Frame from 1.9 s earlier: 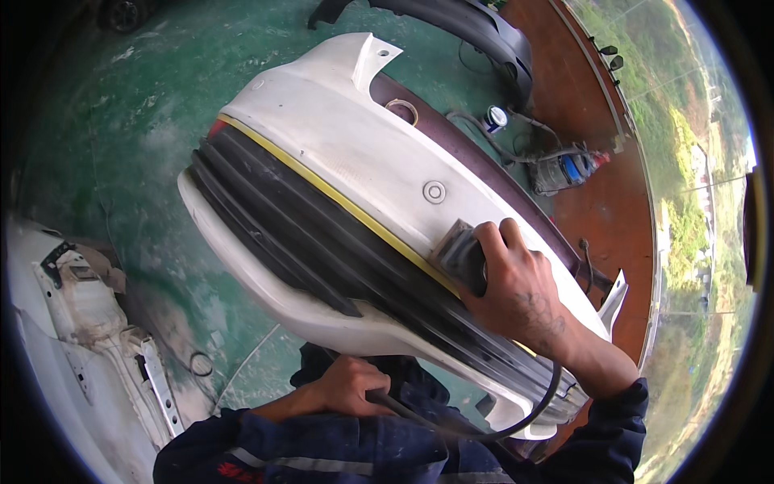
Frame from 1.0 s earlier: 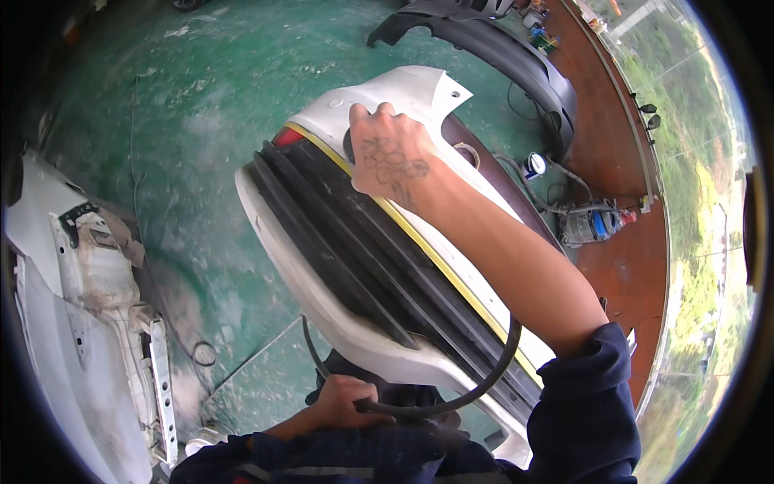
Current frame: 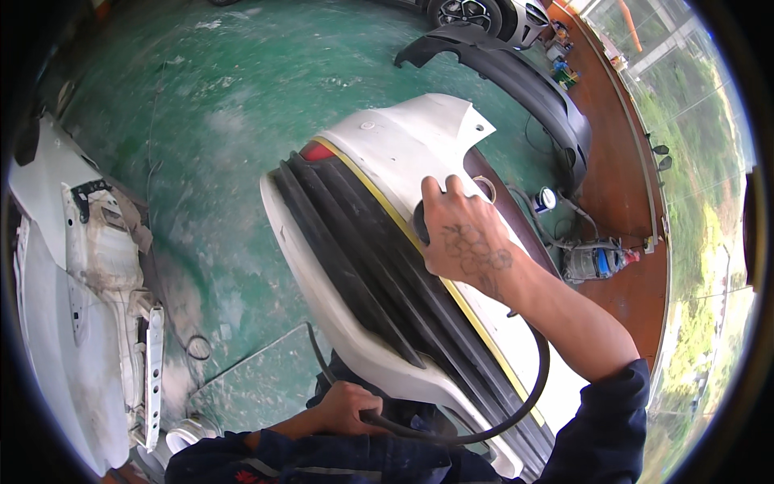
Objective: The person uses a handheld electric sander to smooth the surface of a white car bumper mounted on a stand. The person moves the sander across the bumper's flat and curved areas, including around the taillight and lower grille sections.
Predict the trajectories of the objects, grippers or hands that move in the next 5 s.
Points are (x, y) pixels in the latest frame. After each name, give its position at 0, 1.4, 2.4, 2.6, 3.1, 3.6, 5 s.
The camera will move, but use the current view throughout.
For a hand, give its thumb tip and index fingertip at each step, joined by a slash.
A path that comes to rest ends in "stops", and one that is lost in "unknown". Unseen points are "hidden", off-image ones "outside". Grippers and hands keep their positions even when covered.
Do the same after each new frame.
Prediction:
blue and gray handheld sander: (422, 221) (531, 377) (511, 339) (509, 331) (556, 417) (551, 364) (555, 372)
black air hose: (466, 439) outside (487, 483) (486, 483) outside outside outside
left hand: (388, 433)/(365, 417) outside/(420, 477) (442, 483)/(423, 472) (440, 481)/(422, 471) outside/(443, 483) outside/(437, 474) outside/(453, 471)
right hand: (440, 240)/(442, 203) (532, 391)/(546, 366) (508, 353)/(520, 313) (505, 347)/(514, 305) (553, 427)/(566, 398) (541, 380)/(564, 349) (548, 389)/(568, 363)

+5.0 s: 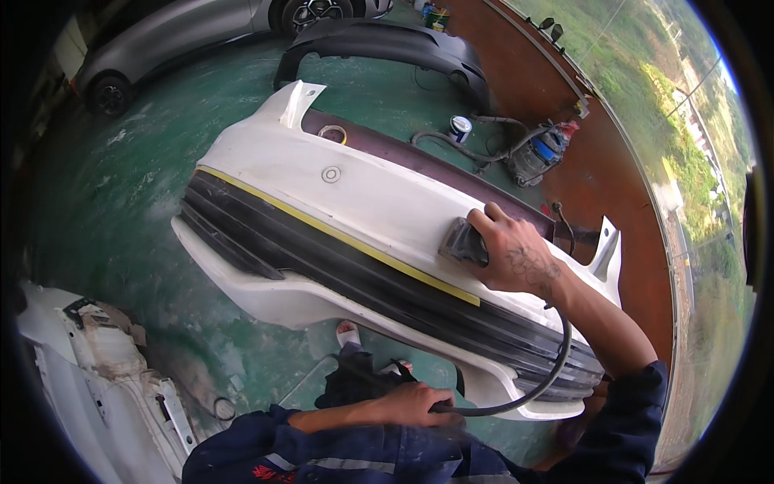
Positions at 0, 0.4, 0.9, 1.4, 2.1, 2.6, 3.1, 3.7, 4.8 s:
blue and gray handheld sander: (466, 243) (324, 183) (440, 235) (426, 223) (520, 263) (555, 278) (460, 201) (544, 254) (534, 281)
black air hose: (502, 409) (457, 353) (504, 397) (487, 402) (540, 418) (579, 415) (554, 376) (589, 404) (593, 408)
left hand: (458, 419)/(445, 409) (432, 377)/(420, 384) (455, 404)/(439, 405) (449, 413)/(432, 409) (490, 439)/(482, 432) (515, 444)/(499, 439) (515, 414)/(503, 414) (550, 421)/(536, 422) (548, 420)/(529, 422)
right hand: (472, 266)/(474, 225) (333, 201)/(334, 163) (440, 257)/(449, 219) (438, 247)/(448, 207) (522, 281)/(532, 248) (557, 297)/(562, 262) (466, 210)/(454, 174) (539, 268)/(540, 230) (539, 294)/(534, 262)

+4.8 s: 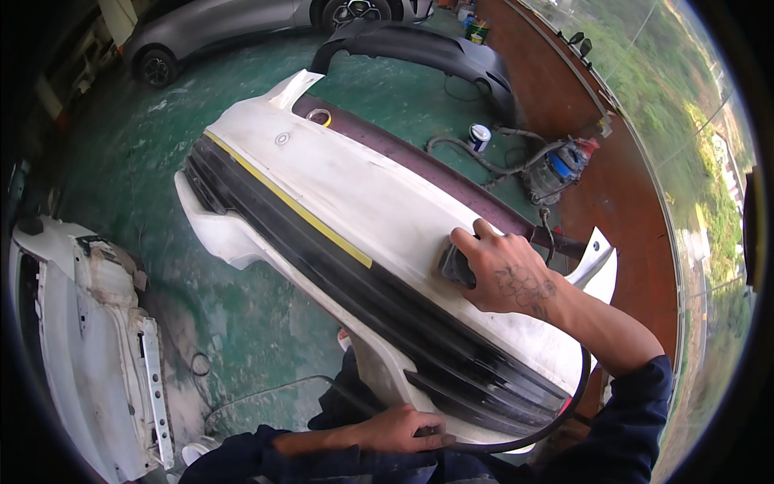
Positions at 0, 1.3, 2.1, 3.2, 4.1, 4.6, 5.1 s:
blue and gray handheld sander: (456, 265) (394, 260) (534, 335) (499, 449) (515, 440) (528, 435) (515, 439)
black air hose: (508, 446) (487, 456) outside (429, 461) (463, 464) (478, 465) (481, 466)
left hand: (450, 441)/(436, 438) (424, 449)/(413, 445) (471, 476)/(466, 463) (359, 430)/(357, 417) (567, 345)/(583, 319) (564, 353)/(585, 322) unknown
right hand: (462, 282)/(457, 242) (417, 273)/(409, 239) (527, 355)/(543, 315) (489, 446)/(507, 455) (509, 439)/(515, 444) (525, 435)/(528, 438) (509, 439)/(513, 443)

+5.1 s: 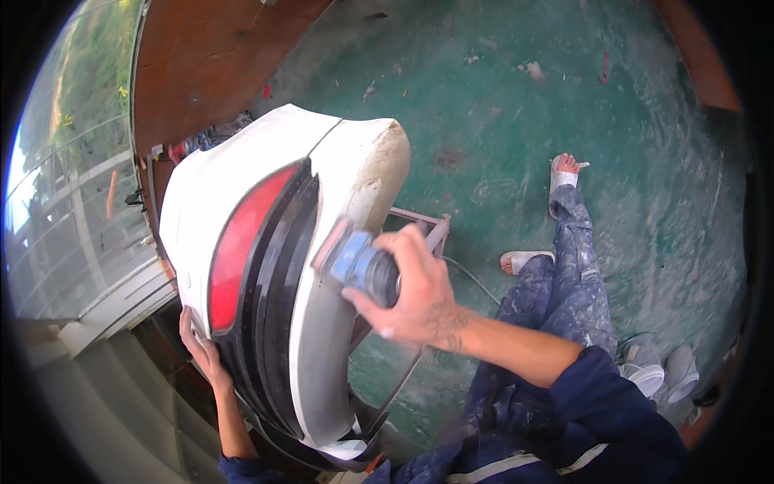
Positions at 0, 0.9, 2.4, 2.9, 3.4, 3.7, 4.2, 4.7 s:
blue and gray handheld sander: (358, 263) (417, 178) (391, 126) (381, 129) (343, 233) (411, 118) (398, 190) (364, 232)
black air hose: (472, 277) (422, 284) (497, 208) (484, 217) (459, 172) (463, 211) (484, 214) (461, 192)
right hand: (355, 289)/(380, 242) (408, 178)/(434, 168) (386, 134)/(403, 109) (378, 133)/(386, 109) (355, 261)/(361, 205) (403, 123)/(425, 108) (391, 211)/(415, 171) (367, 265)/(386, 207)

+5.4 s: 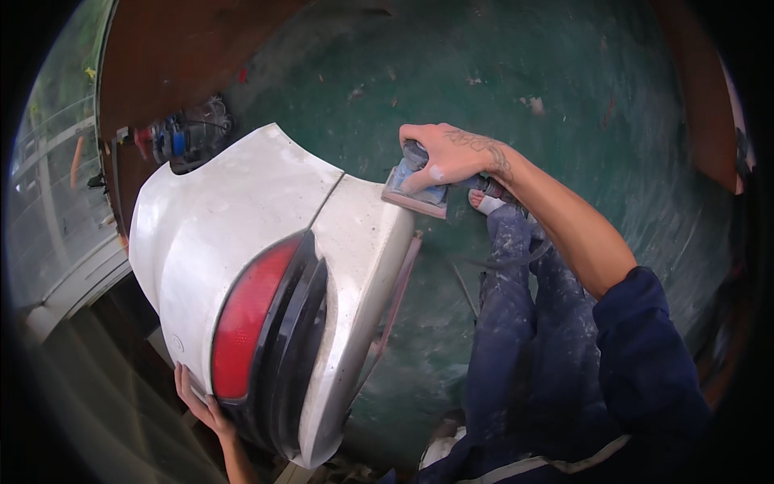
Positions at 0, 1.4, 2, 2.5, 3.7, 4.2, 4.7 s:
blue and gray handheld sander: (416, 180) (346, 223) (350, 234) (366, 245) (329, 363) (309, 399) (336, 311)
black air hose: (466, 290) hidden (430, 157) (426, 168) (350, 149) (320, 211) (319, 188)
left hand: (206, 397)/(182, 369) (200, 388)/(179, 374) (202, 387)/(179, 373) (200, 386)/(178, 372) (202, 380)/(179, 366) stops
right hand: (408, 188)/(412, 154) (347, 237)/(361, 188) (361, 257)/(360, 207) (374, 270)/(375, 218) (356, 352)/(316, 334) (330, 389)/(299, 369) (365, 311)/(318, 294)

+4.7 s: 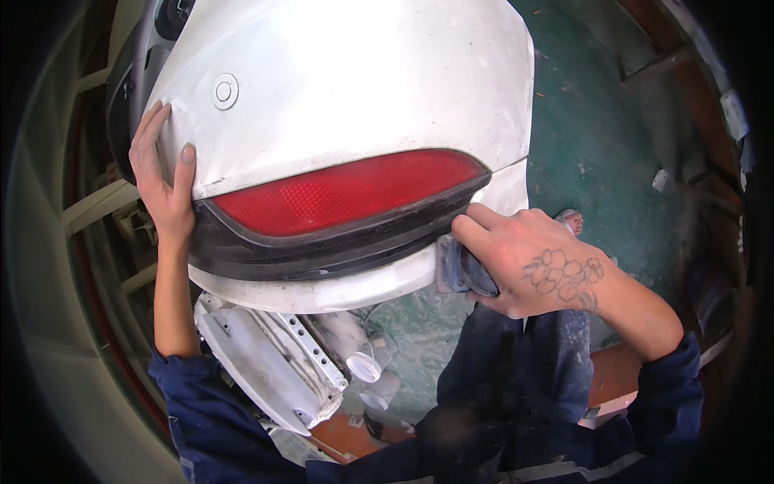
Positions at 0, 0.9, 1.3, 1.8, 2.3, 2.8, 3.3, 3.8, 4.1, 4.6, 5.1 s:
blue and gray handheld sander: (461, 266) (466, 261) (484, 253) (421, 297) (523, 205) (520, 210) (522, 205) (538, 171) (524, 177) (516, 234) (536, 223)
black air hose: (566, 215) (578, 269) (574, 272) (559, 297) (555, 312) (563, 317) (568, 309) (592, 288) (588, 301) (594, 266) (584, 304)
left hand: (189, 147)/(166, 107) (173, 150)/(157, 112) (168, 151)/(153, 112) stops
right hand: (481, 291)/(467, 243) (460, 289)/(488, 257) (474, 281)/(502, 253) (426, 330)/(446, 293) (519, 222)/(544, 198) (517, 227)/(542, 204) (523, 216)/(543, 193) (535, 176)/(552, 160) (524, 181)/(543, 163) (511, 246)/(536, 220) (535, 221)/(548, 200)

